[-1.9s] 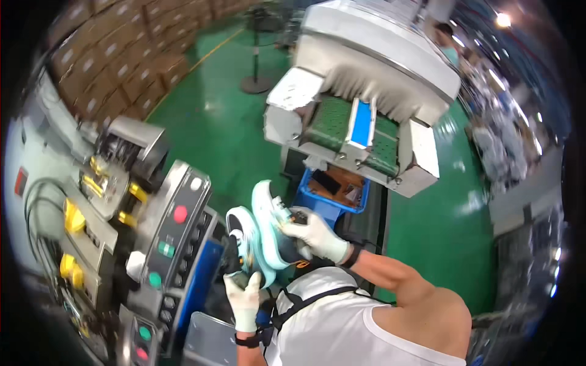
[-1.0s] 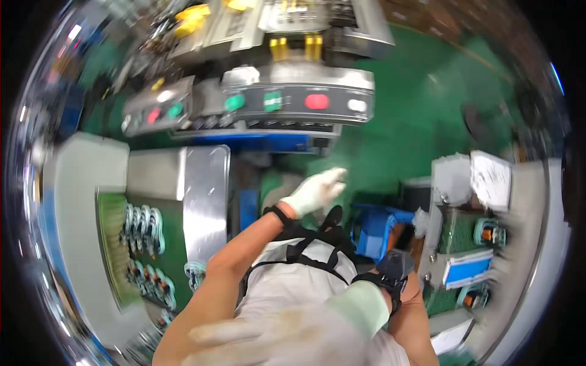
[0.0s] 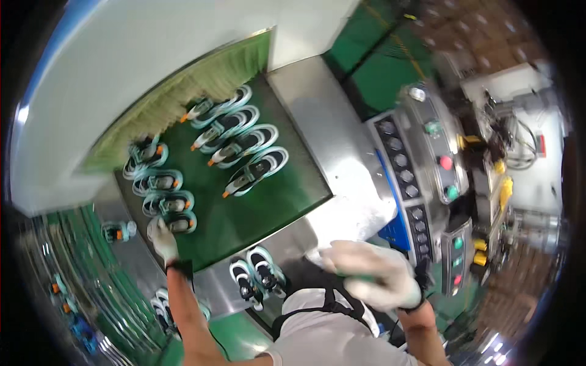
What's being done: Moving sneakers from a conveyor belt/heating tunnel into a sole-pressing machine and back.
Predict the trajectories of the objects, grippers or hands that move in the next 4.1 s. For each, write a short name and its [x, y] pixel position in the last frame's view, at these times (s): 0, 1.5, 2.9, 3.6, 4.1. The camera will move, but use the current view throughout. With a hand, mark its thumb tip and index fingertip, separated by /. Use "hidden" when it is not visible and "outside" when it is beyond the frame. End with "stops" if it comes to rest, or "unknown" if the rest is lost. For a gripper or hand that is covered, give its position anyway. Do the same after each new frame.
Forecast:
black and turquoise sneaker: [175, 222] [471, 286] [481, 296] [487, 279] [479, 213]
black and turquoise sneaker: hidden hidden [487, 227] [491, 235] [384, 226]
left hand: [163, 222]/[158, 218] [452, 249]/[462, 236] [489, 225]/[491, 210] [487, 230]/[484, 227] [371, 234]/[365, 219]
right hand: [343, 295]/[332, 275] [455, 299]/[454, 285] [461, 299]/[457, 290] [469, 284]/[469, 279] [474, 206]/[472, 209]

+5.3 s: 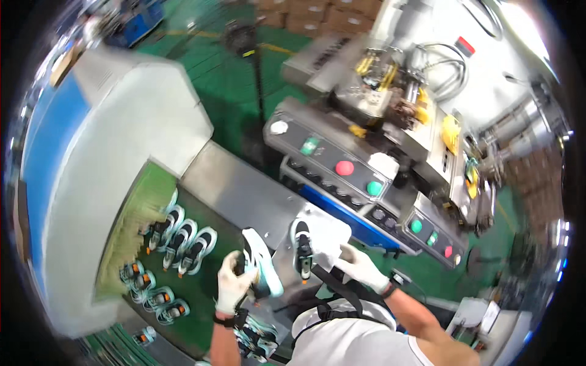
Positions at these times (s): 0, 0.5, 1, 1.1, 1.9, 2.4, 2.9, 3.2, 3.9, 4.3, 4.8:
black and turquoise sneaker: [302, 247] [302, 247] [302, 247] [302, 247] [302, 247] [302, 247] [301, 241] [316, 247] outside outside hidden
black and turquoise sneaker: [260, 264] [415, 203] [439, 193] [433, 193] [371, 96] [359, 90] [359, 90] [359, 90] hidden hidden hidden
black and turquoise sneaker: hidden [397, 88] [354, 93] [357, 94] [277, 211] [276, 266] [279, 254] [283, 249] [469, 342] [474, 336] hidden
left hand: [256, 271]/[238, 253] [356, 157]/[350, 134] [342, 103]/[328, 92] [346, 98]/[335, 92] [250, 245]/[239, 235] [289, 280]/[274, 272] [284, 281]/[268, 266] [280, 269]/[272, 259] [455, 346]/[467, 335] [457, 341]/[470, 331] [229, 294]/[221, 292]
right hand: [336, 263]/[340, 247] [426, 216]/[402, 199] [454, 223]/[425, 201] [448, 220]/[423, 205] [346, 98]/[355, 100] [352, 125]/[352, 110] [295, 259]/[299, 249] [313, 252]/[315, 249] outside [456, 365]/outside [408, 279]/[416, 267]

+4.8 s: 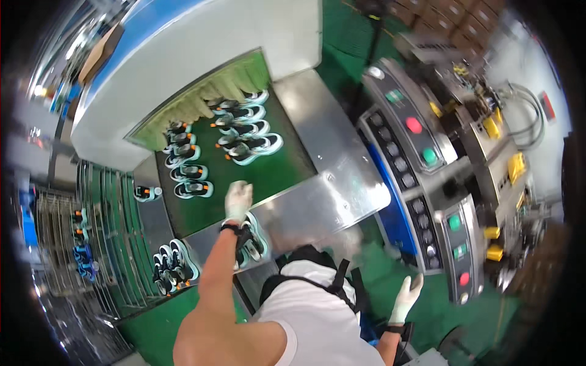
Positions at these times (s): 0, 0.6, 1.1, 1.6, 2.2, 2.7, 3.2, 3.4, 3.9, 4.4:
black and turquoise sneaker: [522, 209] [522, 209] [522, 209] [522, 209] [522, 209] [522, 209] [522, 209] [496, 216] [499, 210] [399, 206]
black and turquoise sneaker: [193, 189] [202, 196] [386, 198] [461, 291] [469, 286] [477, 282] [483, 294] [478, 299] [495, 283] [498, 199]
left hand: [254, 191]/[248, 186] [201, 186]/[198, 186] [401, 210]/[418, 191] [466, 234]/[480, 220] [450, 237]/[461, 221] [463, 227]/[473, 209] [503, 217]/[503, 201] [494, 214]/[493, 200] [496, 204]/[492, 204] [376, 210]/[375, 196]
right hand: [409, 280]/[421, 275] [340, 217]/[348, 207] [379, 224]/[392, 214] [455, 310]/[455, 293] [461, 308]/[461, 289] [465, 303]/[463, 284] [465, 301]/[466, 292] [457, 303]/[460, 299] [470, 292]/[474, 290] [486, 201]/[485, 207]

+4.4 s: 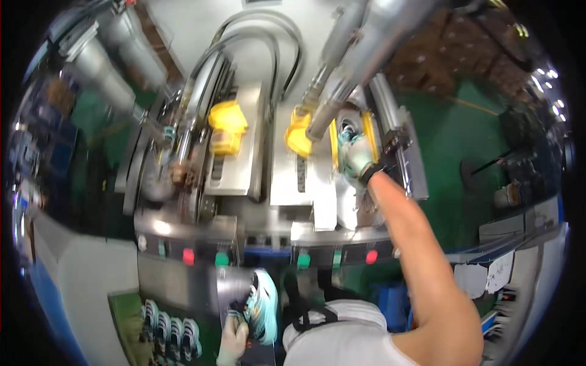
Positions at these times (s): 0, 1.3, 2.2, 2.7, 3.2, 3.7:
black and turquoise sneaker: [257, 307] [234, 306] stops
black and turquoise sneaker: hidden hidden [195, 147] [190, 162] [184, 293] [232, 317]
black and turquoise sneaker: [349, 139] hidden [356, 128] [356, 128] hidden hidden
black and turquoise sneaker: [190, 339] [195, 333] [278, 230] [248, 212] [215, 137] [179, 175]
left hand: [247, 328]/[241, 313] [203, 339]/[194, 330] [196, 158]/[182, 148] [175, 161]/[178, 166] [179, 301]/[178, 297] [248, 328]/[232, 328]
right hand: [344, 149]/[351, 150] [259, 305]/[260, 287] [305, 260]/[296, 235] [264, 235]/[267, 211] [222, 130]/[226, 129] [187, 204]/[189, 188]

